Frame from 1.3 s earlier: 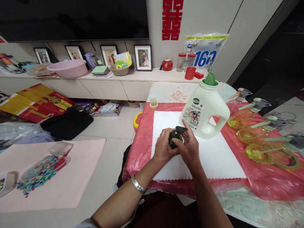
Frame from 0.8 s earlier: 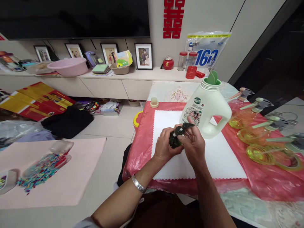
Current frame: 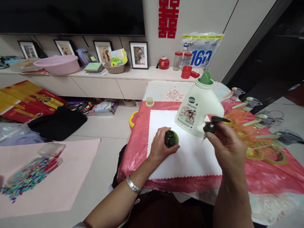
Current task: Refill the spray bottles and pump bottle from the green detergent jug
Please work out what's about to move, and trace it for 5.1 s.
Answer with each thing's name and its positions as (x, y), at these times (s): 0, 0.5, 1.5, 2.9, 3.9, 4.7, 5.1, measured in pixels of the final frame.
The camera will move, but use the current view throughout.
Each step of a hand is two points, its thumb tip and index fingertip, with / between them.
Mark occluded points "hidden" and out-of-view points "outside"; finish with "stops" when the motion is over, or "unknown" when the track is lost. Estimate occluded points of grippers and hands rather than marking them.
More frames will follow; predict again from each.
dark green pump bottle: (171, 139) (171, 139) (171, 139) (165, 130) (166, 129) (162, 128) (162, 128)
dark green pump head with tube: (212, 126) (188, 142) (186, 142) stops
pale green detergent jug: (199, 106) (199, 106) (199, 106) (199, 106) (206, 108) (204, 123) (198, 123)
left hand: (177, 146)/(171, 129) (177, 146)/(171, 129) (176, 148)/(171, 129) (171, 138)/(159, 121) (172, 139)/(161, 121) (170, 135)/(156, 120) (169, 134)/(155, 120)
right hand: (207, 133)/(213, 122) (193, 146)/(186, 139) (185, 150)/(184, 147) (211, 125)/(219, 116) (222, 115)/(229, 111) (229, 120)/(224, 115) (215, 116)/(211, 109)

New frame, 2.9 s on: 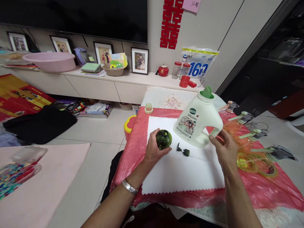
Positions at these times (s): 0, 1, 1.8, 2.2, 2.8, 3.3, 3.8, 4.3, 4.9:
pale green detergent jug: (199, 120) (208, 121) (206, 136) (200, 135) (202, 134) (202, 133) (202, 130) (200, 129) (200, 128)
right hand: (210, 136)/(216, 128) (222, 128)/(227, 125) (229, 134)/(224, 129) (215, 129)/(211, 122) (219, 129)/(213, 122) (218, 126)/(213, 121) (220, 123)/(216, 120) (218, 121)/(215, 119) (217, 124)/(216, 120)

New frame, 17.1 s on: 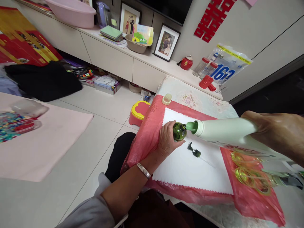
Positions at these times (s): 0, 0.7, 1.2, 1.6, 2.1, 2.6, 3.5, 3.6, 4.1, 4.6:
right hand: (249, 132)/(254, 133) (250, 133)/(256, 133) (248, 130)/(256, 133) (249, 132)/(254, 134) (249, 131)/(256, 133) (249, 130)/(256, 133) (247, 129)/(254, 132) (245, 125)/(258, 133) unknown

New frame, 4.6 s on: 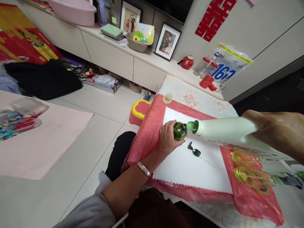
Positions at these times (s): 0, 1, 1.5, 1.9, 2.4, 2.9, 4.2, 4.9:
right hand: (248, 131)/(257, 133) (250, 131)/(258, 132) (247, 124)/(258, 133) (248, 126)/(255, 133) (248, 124)/(260, 131) (248, 127)/(257, 133) stops

